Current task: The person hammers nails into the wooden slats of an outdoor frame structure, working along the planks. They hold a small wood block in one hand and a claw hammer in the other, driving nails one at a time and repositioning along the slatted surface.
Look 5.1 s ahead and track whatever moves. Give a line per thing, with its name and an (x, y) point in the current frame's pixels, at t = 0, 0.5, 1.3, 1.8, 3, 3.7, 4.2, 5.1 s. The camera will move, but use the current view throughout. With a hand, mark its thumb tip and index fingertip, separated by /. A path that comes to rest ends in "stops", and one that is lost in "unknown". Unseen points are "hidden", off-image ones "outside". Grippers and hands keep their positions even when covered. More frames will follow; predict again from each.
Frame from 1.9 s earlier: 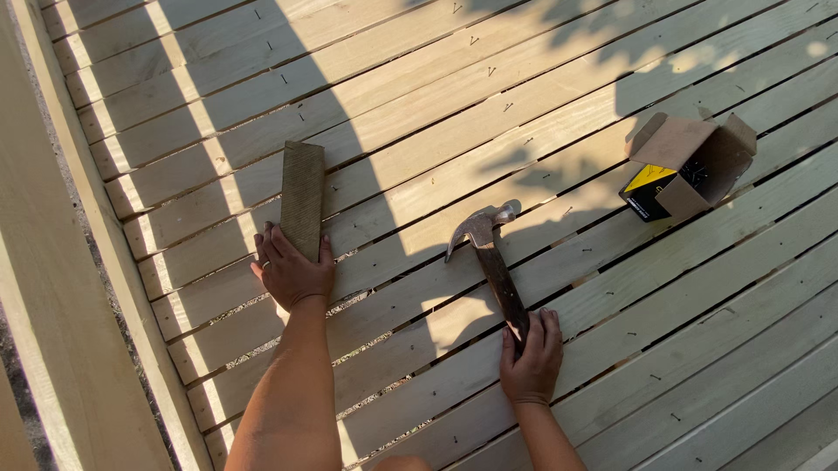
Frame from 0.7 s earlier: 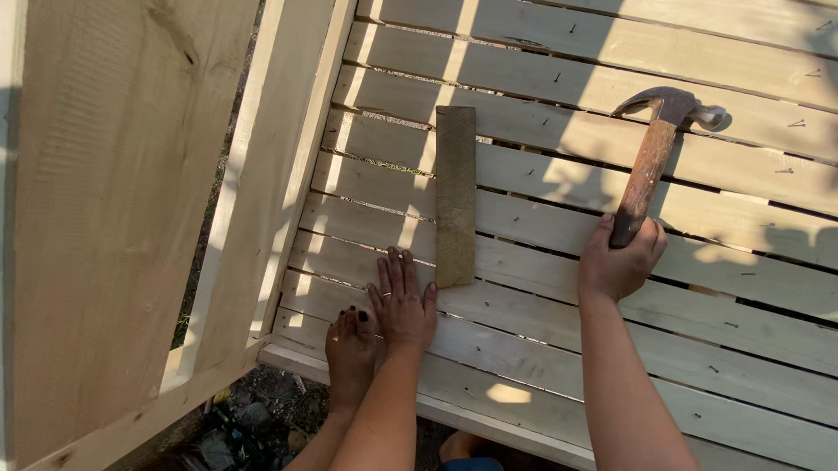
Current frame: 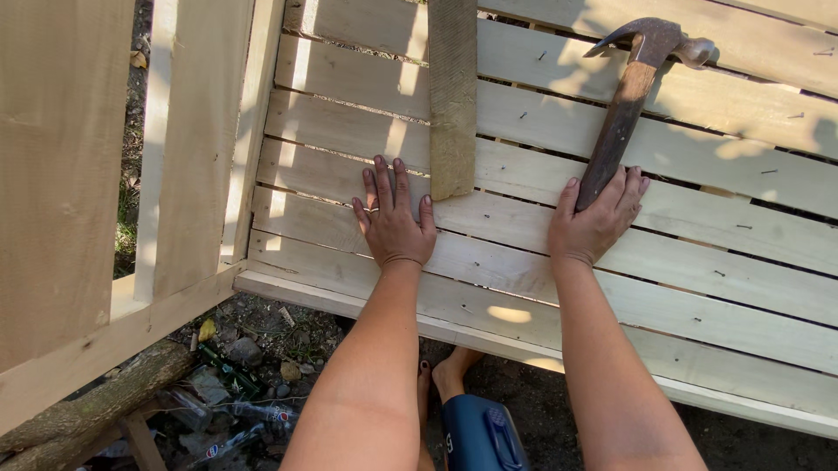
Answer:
claw hammer: (625, 110) (601, 139) stops
left hand: (426, 199)/(396, 159) (423, 201)/(395, 161) (408, 204)/(391, 155) (406, 202)/(390, 156) (439, 263)/(408, 213) (443, 272)/(431, 218) (437, 274)/(430, 219) (432, 273)/(426, 229)
right hand: (575, 184)/(621, 166) (542, 205)/(591, 196) (549, 216)/(593, 205) (546, 217)/(590, 204) (481, 272)/(514, 231) (470, 282)/(502, 239) (467, 278)/(500, 239) (437, 166)/(480, 136)

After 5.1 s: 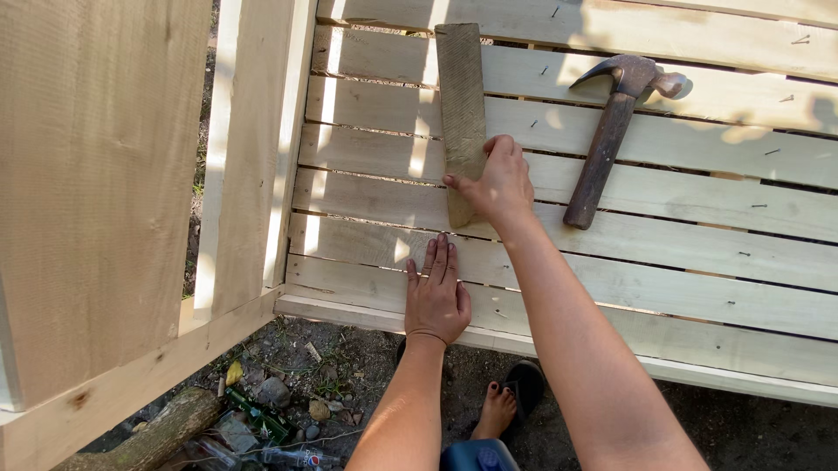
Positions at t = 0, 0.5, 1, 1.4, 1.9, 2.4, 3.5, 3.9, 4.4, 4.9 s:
wooden wedge block: (463, 124) (513, 138) (502, 215) (465, 227) (478, 242) (487, 227) (629, 254) (694, 255) (773, 270) (767, 269)
claw hammer: (608, 136) (608, 136) (608, 136) (608, 136) (603, 137) (670, 237) outside outside outside outside
left hand: (458, 286)/(449, 243) (457, 283)/(438, 241) (455, 264)/(420, 221) (505, 226)/(452, 207) (505, 240)/(464, 225) (505, 233)/(466, 215) (654, 255)/(615, 233) (715, 256)/(665, 234) (769, 269)/(732, 250) (757, 271)/(719, 257)
right hand: (454, 181)/(492, 150) (456, 205)/(493, 177) (465, 233)/(470, 225) (498, 232)/(490, 213) (549, 209)/(563, 164) (617, 263)/(611, 270) (737, 371)/(743, 362) (828, 397)/(836, 383) outside outside

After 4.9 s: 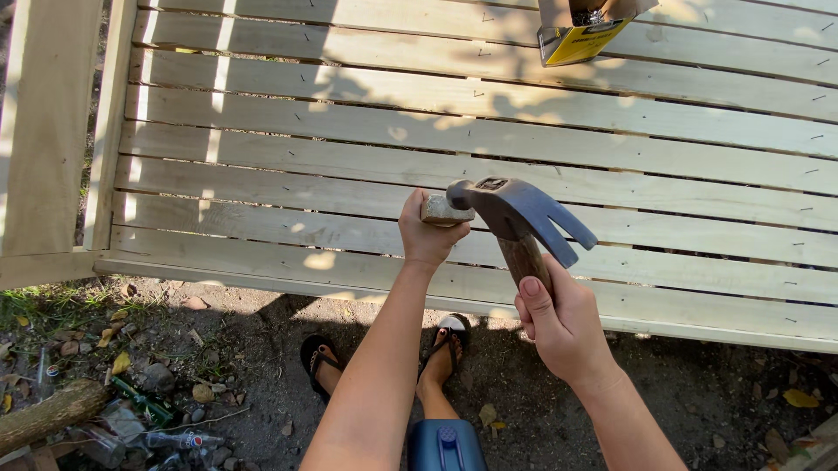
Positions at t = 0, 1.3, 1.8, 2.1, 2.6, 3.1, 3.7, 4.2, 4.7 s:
wooden wedge block: (443, 211) (441, 210) (422, 202) (422, 204) (387, 189) (403, 180) (409, 187) (415, 193) (405, 182)
claw hammer: (521, 251) (479, 275) (490, 271) (480, 275) (499, 295) (496, 287) (447, 216) (441, 216) (500, 262)
left hand: (470, 221)/(440, 210) (462, 220)/(433, 207) (453, 215)/(428, 200) (454, 214)/(426, 201) (428, 193)/(393, 181) (437, 186)/(405, 175) (434, 193)/(406, 180) (435, 199)/(408, 184) (438, 188)/(409, 178)
right hand: (521, 273)/(507, 268) (477, 289)/(480, 306) (486, 288)/(488, 291) (477, 288)/(488, 308) (503, 283)/(488, 309) (493, 284)/(486, 310) (420, 256)/(431, 259) (421, 255)/(425, 258) (476, 278)/(481, 288)

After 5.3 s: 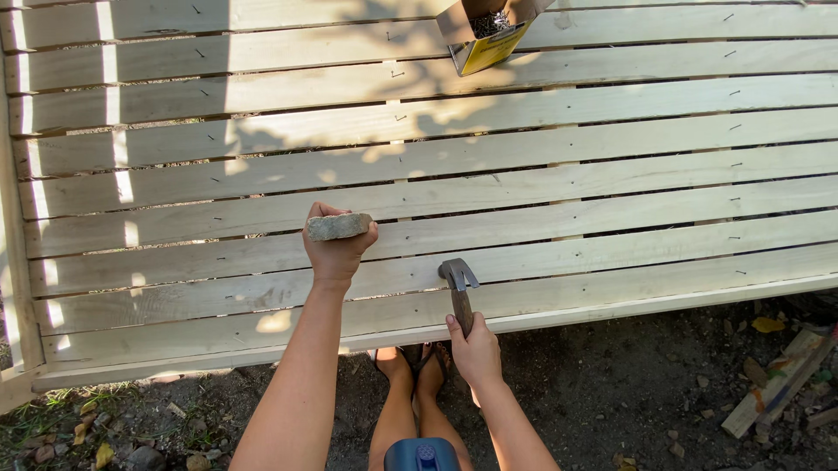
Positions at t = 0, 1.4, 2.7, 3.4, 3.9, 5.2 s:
wooden wedge block: (338, 226) (333, 251) (376, 271) (372, 275) (378, 272) (363, 273)
claw hammer: (462, 306) (464, 280) (413, 347) (411, 352) (418, 344) (440, 252)
left hand: (376, 222)/(344, 218) (375, 255)/(339, 243) (402, 271)/(368, 266) (400, 275)/(366, 266) (400, 270)/(370, 263) (396, 267)/(364, 260)
right hand: (449, 315)/(465, 328) (449, 281)/(466, 296) (418, 378)/(431, 351) (416, 380)/(428, 358) (426, 370)/(432, 346) (432, 260)/(445, 267)

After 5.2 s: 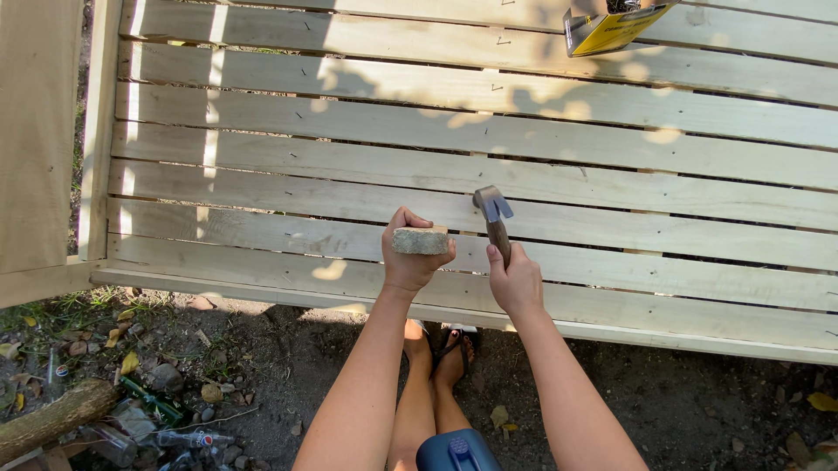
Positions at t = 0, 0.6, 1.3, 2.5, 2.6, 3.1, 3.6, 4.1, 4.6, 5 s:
wooden wedge block: (420, 241) (410, 242) (404, 184) (421, 198) (423, 203) (423, 202) (413, 196) (423, 201) (429, 213) (430, 218)
claw hammer: (499, 239) (525, 269) (530, 279) (446, 279) (448, 313) (451, 276) (464, 257) (470, 316) (530, 265) (530, 215)
left hand: (455, 243)/(424, 228) (449, 246)/(418, 230) (442, 195)/(410, 179) (455, 205)/(422, 190) (455, 209)/(424, 191) (452, 211)/(423, 193) (455, 208)/(425, 192) (455, 208)/(425, 192) (458, 219)/(426, 200) (460, 221)/(426, 204)
right hand: (490, 245)/(501, 256) (522, 257)/(514, 281) (528, 265)/(518, 291) (445, 306)/(462, 297) (450, 322)/(465, 301) (450, 299)/(469, 296) (450, 280)/(463, 290) (463, 333)/(467, 327) (520, 274)/(520, 295) (519, 234)/(519, 228)

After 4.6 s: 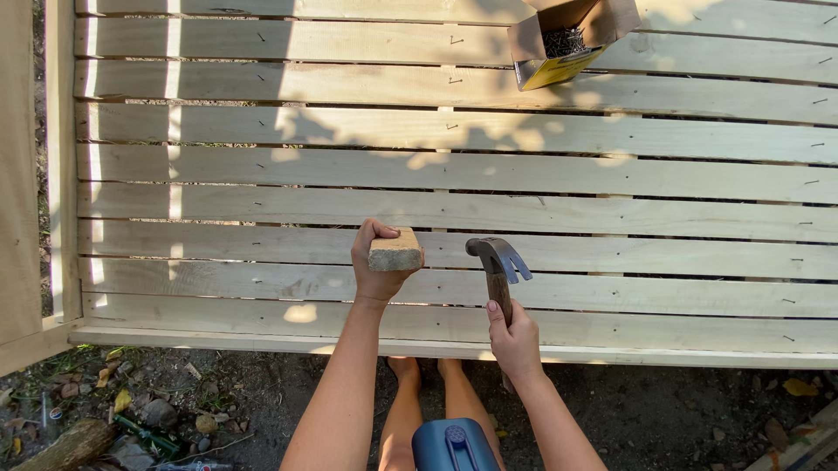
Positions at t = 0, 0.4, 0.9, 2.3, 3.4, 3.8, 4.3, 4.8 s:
wooden wedge block: (395, 250) (397, 256) (403, 254) (379, 89) (352, 181) (357, 168) (357, 122) (314, 157)
claw hammer: (499, 290) (490, 252) (507, 262) (494, 272) (492, 261) (483, 254) (475, 239) (486, 244)
left hand: (425, 253)/(392, 238) (427, 256)/(391, 243) (432, 259)/(396, 242) (431, 106)/(393, 72) (387, 185)/(354, 167) (393, 173)/(359, 158) (395, 136)/(364, 115) (330, 152)/(306, 139)
right hand: (490, 302)/(492, 320) (480, 272)/(482, 262) (490, 278)/(484, 255) (493, 257)/(485, 285) (479, 256)/(486, 269) (470, 249)/(487, 260) (460, 234)/(470, 248) (466, 235)/(477, 257)

